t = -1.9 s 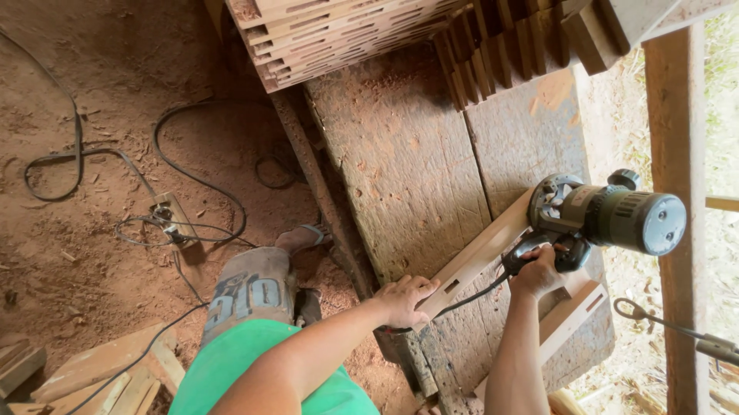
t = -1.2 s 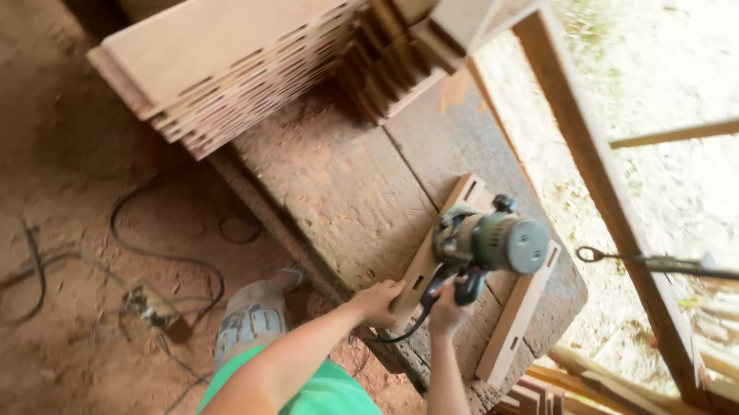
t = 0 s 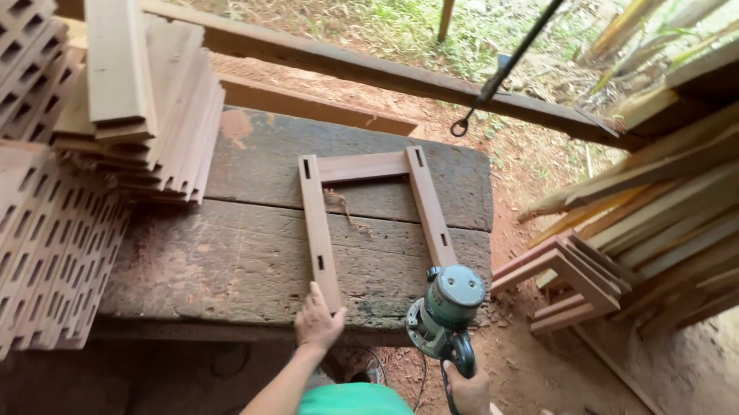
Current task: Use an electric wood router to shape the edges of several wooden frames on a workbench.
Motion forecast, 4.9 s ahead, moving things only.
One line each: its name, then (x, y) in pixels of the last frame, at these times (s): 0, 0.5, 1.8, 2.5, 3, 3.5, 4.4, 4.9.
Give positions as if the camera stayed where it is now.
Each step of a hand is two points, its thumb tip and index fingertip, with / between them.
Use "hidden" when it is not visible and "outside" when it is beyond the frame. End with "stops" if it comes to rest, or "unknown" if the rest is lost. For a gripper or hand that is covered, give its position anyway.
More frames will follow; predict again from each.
green electric wood router: (447, 309) (437, 318) (446, 323) (446, 318) (442, 325) (392, 276) (399, 244) (408, 256)
U-shaped slotted wooden frame: (363, 166) (388, 136) (396, 214) (394, 270) (394, 292) (435, 290) (427, 277) (427, 277)
left hand: (342, 306)/(310, 281) (310, 224)/(292, 215) (340, 248)/(301, 280) (334, 242)/(293, 218) (344, 237)/(330, 234) (367, 290)/(360, 283) (370, 255)/(356, 241) (372, 263)/(361, 245)
right hand: (450, 365)/(451, 366) (439, 380)/(449, 364) (447, 384)/(450, 374) (438, 373)/(449, 368) (433, 384)/(443, 379) (395, 335)/(401, 328) (393, 295)/(397, 290) (402, 308)/(407, 301)

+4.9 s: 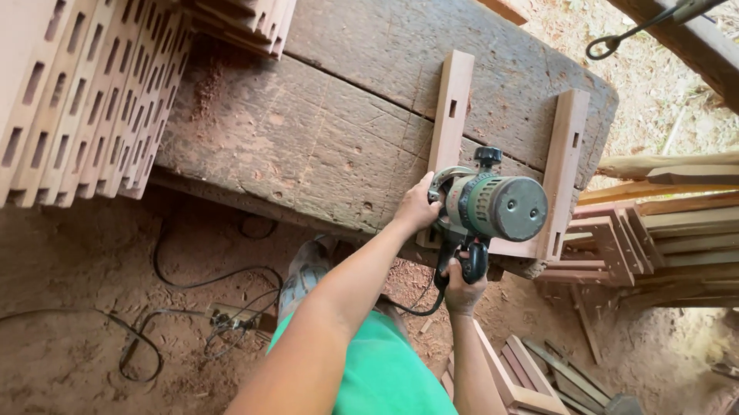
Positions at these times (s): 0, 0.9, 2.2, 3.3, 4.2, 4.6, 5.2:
green electric wood router: (485, 210) (473, 215) (476, 210) (481, 130) (469, 179) (466, 221) (469, 130)
U-shaped slotted wooden frame: (510, 247) (510, 247) (510, 247) (509, 223) (502, 223) (525, 236) (496, 229)
left hand: (440, 201)/(431, 173) (428, 210)/(419, 183) (431, 207)/(416, 183) (426, 210)/(425, 194) (403, 182)/(408, 194) (395, 187)/(403, 194) (420, 184)/(409, 170)
right hand: (454, 259)/(462, 254) (447, 267)/(453, 261) (446, 265)/(454, 256) (459, 191)/(466, 181) (433, 236)/(439, 227) (433, 278)/(443, 265) (447, 196)/(452, 185)

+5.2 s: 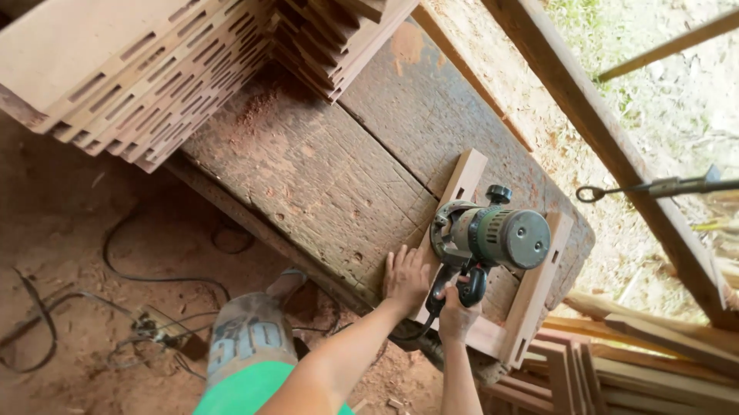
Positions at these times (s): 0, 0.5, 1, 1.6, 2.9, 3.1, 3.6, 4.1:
green electric wood router: (490, 237) (508, 194) (520, 160) (529, 146) (479, 297) (452, 317) (432, 355) (506, 402)
U-shaped slotted wooden frame: (482, 334) (451, 314) (458, 314) (465, 317) (484, 339) (484, 339) (469, 326) (408, 286)
left hand: (427, 266)/(419, 248) (431, 265)/(424, 244) (432, 260)/(425, 240) (433, 262)/(427, 240) (387, 258)/(383, 238) (385, 267)/(382, 244) (436, 304)/(411, 260) (383, 243)/(385, 200)
right hand: (450, 289)/(458, 280) (467, 243)/(477, 234) (481, 212)/(491, 201) (490, 196)/(503, 185) (433, 340)/(444, 333) (408, 364)/(418, 356) (403, 409)/(418, 400) outside

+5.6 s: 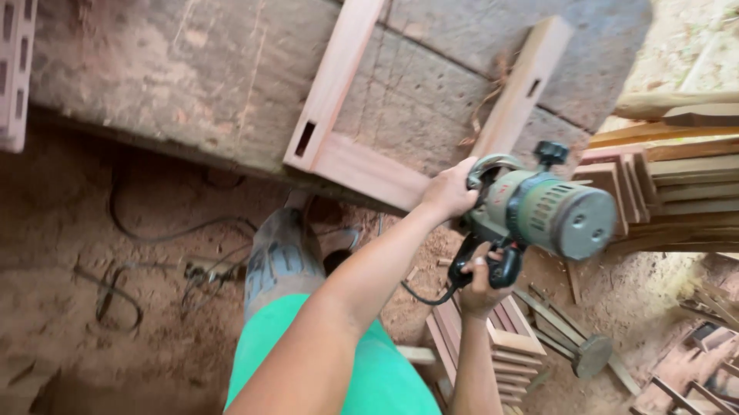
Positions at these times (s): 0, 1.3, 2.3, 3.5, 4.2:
green electric wood router: (533, 212) (545, 194) (567, 121) (606, 33) outside
U-shaped slotted wooden frame: (375, 174) (400, 186) (388, 177) (380, 171) (379, 171)
left hand: (475, 190)/(477, 160) (414, 141)/(408, 115) (395, 148)/(406, 126) (399, 138)/(405, 126) (396, 137)/(403, 124)
right hand: (482, 257)/(494, 254) (492, 244)/(506, 238) (514, 182)/(527, 174) (547, 104)/(564, 94) (560, 70)/(577, 58)

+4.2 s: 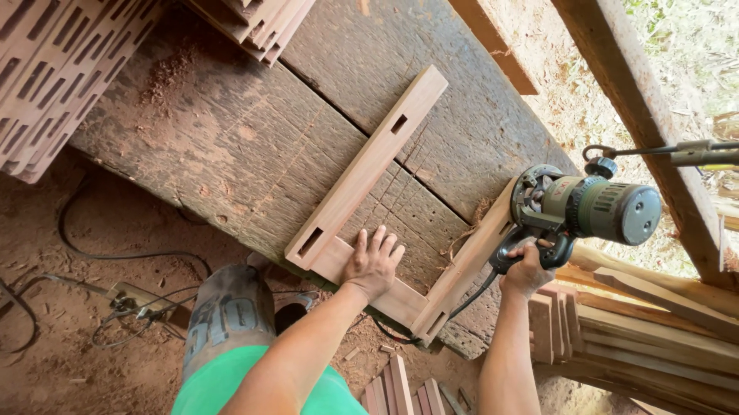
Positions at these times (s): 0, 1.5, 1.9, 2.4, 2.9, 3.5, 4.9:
green electric wood router: (580, 207) (487, 350) (493, 375) (491, 384) (487, 389) (486, 391) (471, 357)
U-shaped slotted wooden frame: (369, 284) (389, 295) (386, 298) (361, 288) (405, 238) (440, 192) (488, 224)
left hand: (392, 259)/(399, 248) (391, 261)/(402, 240) (390, 263)/(399, 243) (421, 324)/(422, 287) (385, 283)/(383, 264) (370, 292)/(340, 257) (428, 331)/(433, 313)
right hand: (530, 244)/(544, 240) (451, 397)/(453, 393) (465, 413)/(466, 407) outside/(466, 410) outside outside (424, 400)/(436, 391)

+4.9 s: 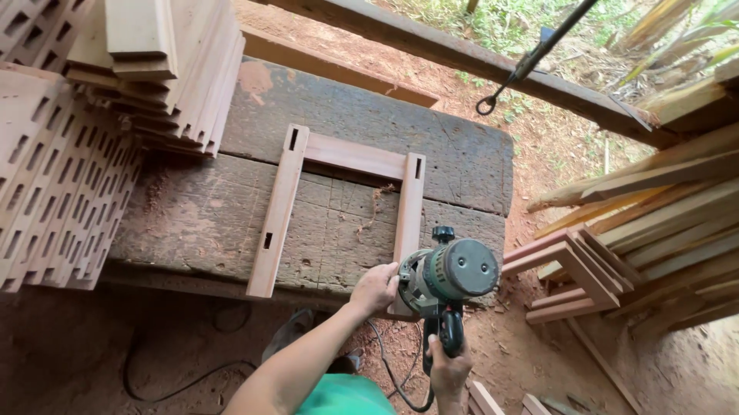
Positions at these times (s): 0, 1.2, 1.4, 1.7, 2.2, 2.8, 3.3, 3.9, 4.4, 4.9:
green electric wood router: (448, 279) (445, 281) (453, 293) (454, 304) (451, 311) (451, 289) (448, 262) (445, 238) (436, 212) (421, 188)
U-shaped slotted wooden frame: (356, 158) (356, 158) (356, 158) (356, 158) (356, 158) (356, 158) (356, 158) (327, 160) (321, 157) (311, 160)
left hand: (395, 277)/(396, 264) (405, 280)/(402, 254) (410, 286)/(409, 261) (410, 294)/(411, 268) (407, 300)/(410, 270) (412, 291)/(401, 264) (327, 241)/(324, 229) (288, 238)/(263, 218) stops
right hand: (433, 340)/(442, 328) (421, 330)/(422, 336) (426, 339)/(432, 332) (425, 350)/(432, 343) (420, 357)/(427, 352) (426, 337)/(431, 332) (433, 312)/(438, 306) (431, 291)/(434, 283) (424, 261)/(428, 253) (413, 235)/(419, 225)

